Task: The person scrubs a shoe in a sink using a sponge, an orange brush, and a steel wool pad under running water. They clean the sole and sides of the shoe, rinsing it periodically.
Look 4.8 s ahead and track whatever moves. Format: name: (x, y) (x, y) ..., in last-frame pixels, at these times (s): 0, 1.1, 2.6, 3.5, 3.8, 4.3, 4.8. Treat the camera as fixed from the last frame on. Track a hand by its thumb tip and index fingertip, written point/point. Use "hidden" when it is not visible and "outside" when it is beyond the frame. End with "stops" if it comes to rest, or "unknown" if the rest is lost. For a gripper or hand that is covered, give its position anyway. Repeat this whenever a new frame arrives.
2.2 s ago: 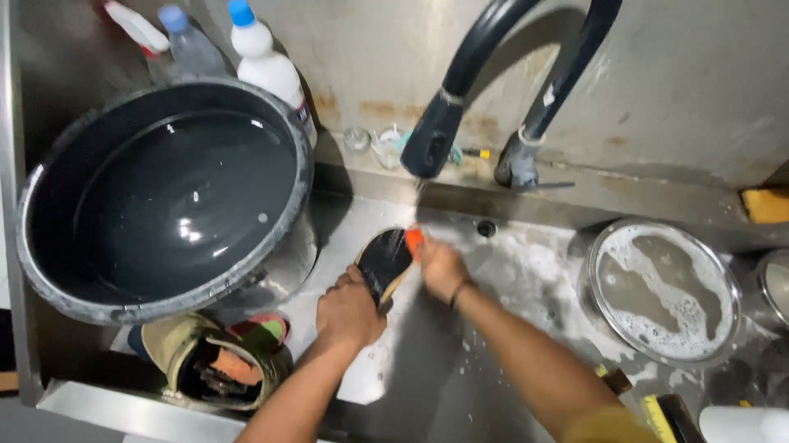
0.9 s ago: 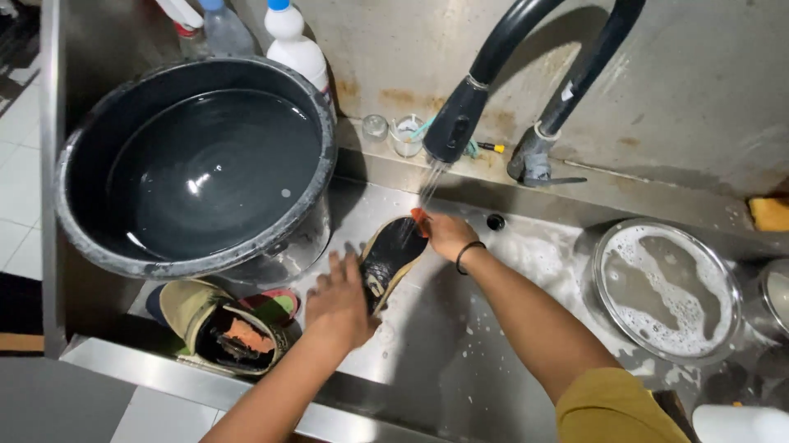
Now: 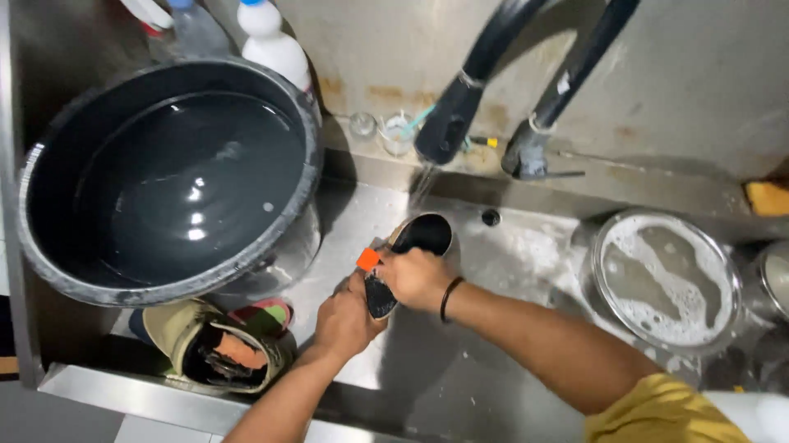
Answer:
olive green sneaker with black and tan sole: (404, 261) (401, 262) (399, 253) (397, 263) (413, 268) (406, 252) (364, 301)
orange and black scrub brush: (380, 262) (387, 242) (402, 269) (391, 256) (460, 203) (437, 288) (399, 266)
left hand: (381, 310)/(359, 278) (384, 304)/(356, 272) (386, 296)/(356, 268) (373, 312)/(356, 276) (352, 284)/(375, 239) (443, 310)/(377, 258) (354, 352)/(342, 283)
right hand: (375, 266)/(383, 266) (388, 259)/(396, 269) (403, 281)/(403, 271) (393, 260)/(396, 274) (459, 211)/(466, 191) (441, 291)/(442, 283) (406, 274)/(413, 273)

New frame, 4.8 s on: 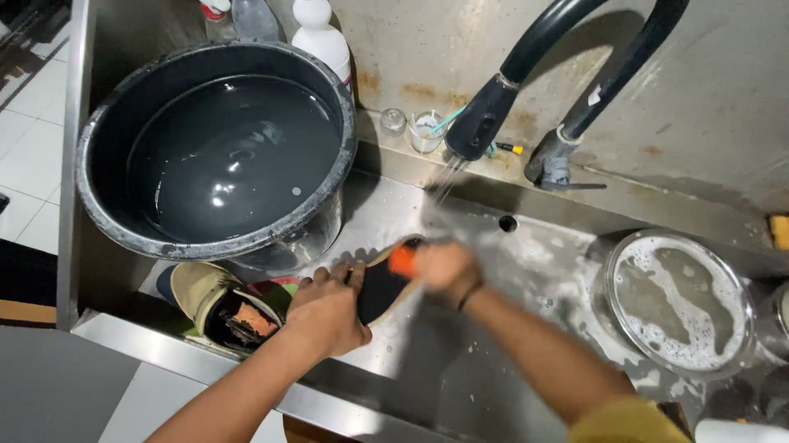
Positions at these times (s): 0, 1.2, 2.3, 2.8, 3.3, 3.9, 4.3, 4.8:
olive green sneaker with black and tan sole: (377, 287) (388, 259) (386, 257) (383, 264) (395, 270) (400, 254) (407, 223) (406, 231)
orange and black scrub brush: (412, 261) (420, 218) (428, 230) (457, 218) (441, 207) (450, 219) (414, 243) (415, 244)
left hand: (364, 333)/(358, 267) (381, 312)/(363, 242) (376, 312)/(355, 241) (363, 320)/(349, 249) (379, 328)/(364, 256) (376, 297)/(363, 261) (394, 272)/(383, 239) (393, 280)/(379, 246)
right hand: (418, 270)/(425, 269) (419, 224)/(429, 226) (442, 233)/(443, 234) (467, 212)/(468, 227) (443, 212)/(451, 211) (457, 208)/(453, 227) (423, 250)/(428, 253) (421, 239)/(435, 255)

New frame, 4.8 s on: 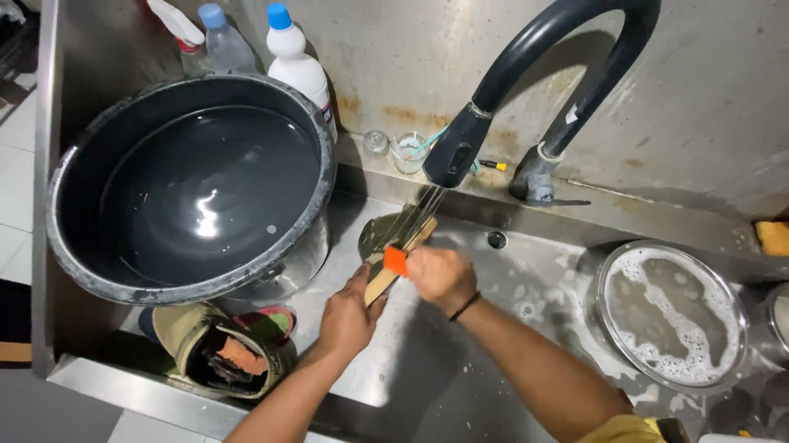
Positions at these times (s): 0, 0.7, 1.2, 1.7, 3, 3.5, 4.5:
olive green sneaker with black and tan sole: (394, 250) (365, 284) (374, 278) (390, 254) (404, 220) (398, 219) (368, 260)
orange and black scrub brush: (404, 262) (405, 250) (450, 236) (426, 250) (450, 217) (454, 224) (426, 224)
left hand: (384, 301)/(367, 266) (348, 342)/(328, 311) (363, 339)/(325, 290) (405, 277)/(387, 221) (424, 256)/(384, 205) (413, 255)/(382, 218) (363, 299)/(331, 270)
right hand: (409, 257)/(425, 273) (412, 258)/(409, 258) (459, 230)/(460, 247) (451, 222)/(460, 233) (460, 200)/(475, 223) (468, 211)/(474, 240) (435, 219)/(432, 234)

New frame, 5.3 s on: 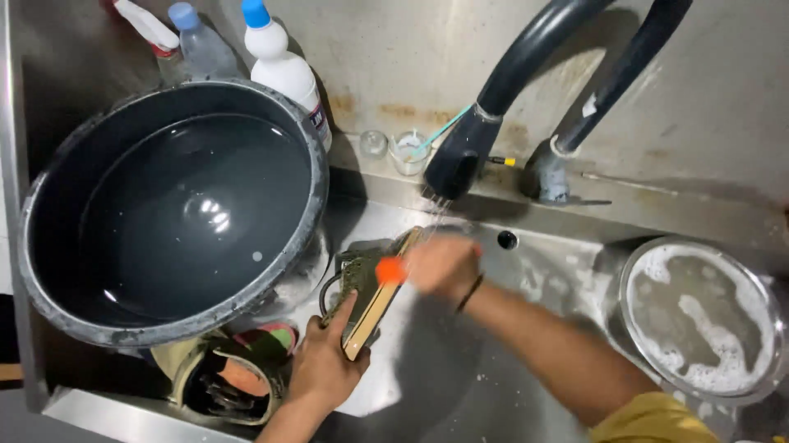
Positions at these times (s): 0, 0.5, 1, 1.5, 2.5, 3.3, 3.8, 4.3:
olive green sneaker with black and tan sole: (371, 289) (372, 294) (363, 295) (366, 301) (366, 309) (373, 290) stops
orange and black scrub brush: (403, 268) (415, 244) (419, 235) (417, 234) (417, 249) (426, 237) (421, 252) (414, 258)
left hand: (367, 348)/(354, 286) (367, 356)/(357, 293) (358, 367)/(342, 305) (352, 370)/(343, 315) (343, 384)/(338, 325) (398, 310)/(379, 281) stops
right hand: (426, 237)/(431, 248) (433, 238)/(436, 249) (424, 243)/(434, 256) (433, 243)/(435, 256) (429, 247)/(438, 263) (420, 237)/(429, 249) (422, 244)/(436, 248) (408, 246)/(423, 247)

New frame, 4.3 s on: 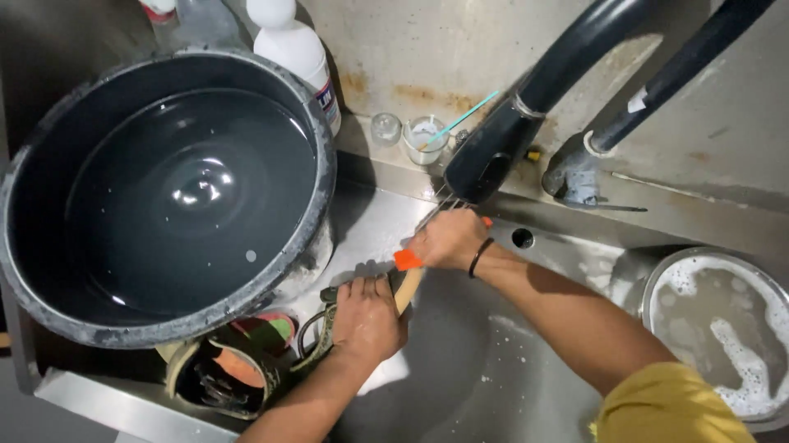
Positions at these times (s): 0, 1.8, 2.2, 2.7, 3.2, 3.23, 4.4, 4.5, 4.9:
olive green sneaker with black and tan sole: (376, 293) (396, 263) (398, 289) (409, 299) (416, 297) (416, 297) (439, 256) (445, 253) (492, 323)
orange and black scrub brush: (419, 255) (506, 319) (572, 366) stops
left hand: (399, 308)/(383, 283) (401, 277)/(372, 236) (393, 278)/(356, 227) (369, 236)/(369, 215) (378, 236)/(374, 213) (377, 236)/(373, 214) (404, 222)/(413, 196) (398, 218)/(417, 198) (398, 216)/(423, 205)
right hand: (414, 242)/(429, 243) (520, 314)/(519, 321) (527, 259)/(528, 249) (511, 204)/(503, 206) (486, 198)/(493, 173) (486, 200)/(495, 173) (440, 279)/(469, 242) (432, 283)/(476, 240) (500, 316)/(536, 282)

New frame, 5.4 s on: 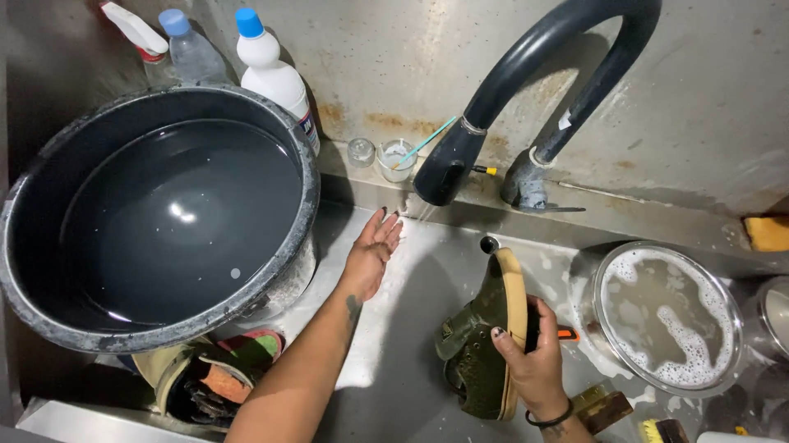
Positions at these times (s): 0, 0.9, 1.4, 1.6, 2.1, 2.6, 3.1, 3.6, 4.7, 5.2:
olive green sneaker with black and tan sole: (491, 336) (340, 344) (324, 341) (328, 345) (329, 351) (368, 307) (374, 285) (375, 299) (400, 262) (400, 262)
orange and black scrub brush: (563, 333) (563, 333) (563, 333) (563, 333) (563, 333) (534, 311) (629, 411) stops
left hand: (388, 259)/(383, 214) (322, 306)/(331, 273) (296, 319)/(320, 288) (306, 323)/(328, 287) (306, 325)/(327, 295) (349, 288)/(336, 250) (346, 267)/(329, 235) (348, 279)/(337, 238) (354, 206)/(379, 194) (354, 207)/(379, 203)
right hand: (497, 331)/(521, 299) (427, 415)/(402, 391) (400, 270)/(399, 254) (407, 240)/(396, 244) (452, 264)/(457, 239) (529, 312)/(532, 277) (529, 370)/(527, 356) (476, 261)/(477, 243) (422, 259)/(414, 255) (420, 234)/(415, 228)

